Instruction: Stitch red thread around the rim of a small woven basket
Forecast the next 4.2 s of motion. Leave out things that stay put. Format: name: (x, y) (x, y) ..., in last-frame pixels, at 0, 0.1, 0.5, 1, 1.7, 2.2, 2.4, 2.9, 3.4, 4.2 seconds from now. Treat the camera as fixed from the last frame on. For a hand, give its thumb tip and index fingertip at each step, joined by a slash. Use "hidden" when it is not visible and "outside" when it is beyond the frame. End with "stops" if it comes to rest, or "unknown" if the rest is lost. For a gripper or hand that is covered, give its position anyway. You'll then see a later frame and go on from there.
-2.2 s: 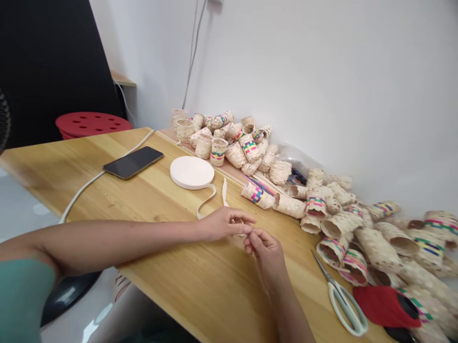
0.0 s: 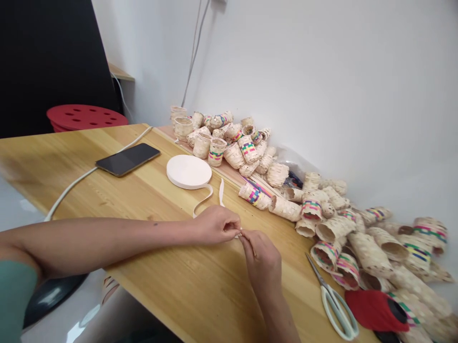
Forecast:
sewing needle with short red thread: (240, 233) (240, 233) (252, 232) (270, 229) (276, 228) (274, 228) (259, 229) (238, 228) (241, 233) (242, 233)
left hand: (236, 231)/(235, 234) (238, 234)/(236, 236) (249, 239)/(256, 228) (244, 236)/(240, 240) (247, 247)/(239, 249) (245, 260)/(237, 261) (245, 232)/(249, 225) (245, 232)/(242, 232) (239, 235)/(238, 240) (234, 217)/(232, 219)
right hand: (242, 237)/(237, 234) (240, 238)/(236, 238) (252, 233)/(251, 231) (268, 228)/(270, 227) (271, 228)/(274, 227) (271, 228)/(272, 226) (261, 230)/(259, 225) (244, 235)/(241, 229) (244, 233)/(241, 226) (242, 235)/(243, 242)

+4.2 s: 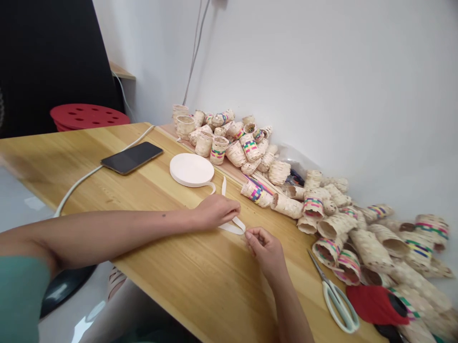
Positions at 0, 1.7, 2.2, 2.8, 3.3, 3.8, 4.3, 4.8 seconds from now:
red thread spool: (375, 305) (375, 305) (375, 305) (372, 302) (373, 297) (293, 231) (271, 201) (270, 203)
left hand: (237, 214)/(235, 216) (237, 219)/(234, 223) (240, 244)/(232, 250) (242, 242)/(232, 248) (253, 250)/(270, 233) (293, 231)/(293, 217) (264, 193)/(276, 204) (262, 204)/(275, 198)

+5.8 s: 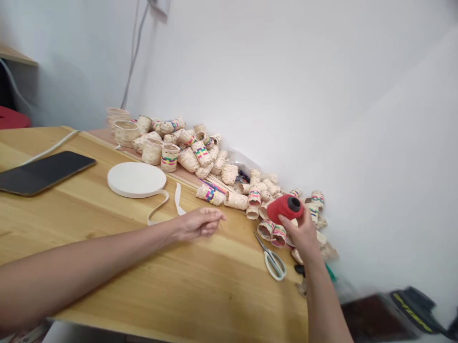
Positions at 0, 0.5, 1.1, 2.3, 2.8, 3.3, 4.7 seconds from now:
red thread spool: (284, 209) (301, 255) (288, 249) (289, 241) (307, 254) (292, 234) (286, 249)
left hand: (223, 215)/(224, 222) (235, 239)/(232, 245) (240, 229)/(237, 236) (200, 191)/(196, 196) unknown
right hand: (279, 214)/(292, 198) (296, 257)/(304, 246) (282, 240)/(281, 230) (278, 243)/(301, 229) (298, 257)/(313, 236) (285, 243)/(289, 210) (282, 263)/(268, 227)

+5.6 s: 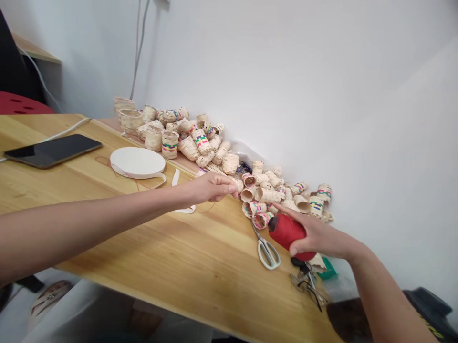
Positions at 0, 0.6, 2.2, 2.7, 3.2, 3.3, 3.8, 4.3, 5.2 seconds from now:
red thread spool: (291, 235) (293, 225) (283, 236) stops
left hand: (243, 189)/(234, 200) (203, 184)/(200, 193) (169, 273)/(167, 280) unknown
right hand: (286, 249)/(274, 204) (288, 233)/(291, 205) unknown

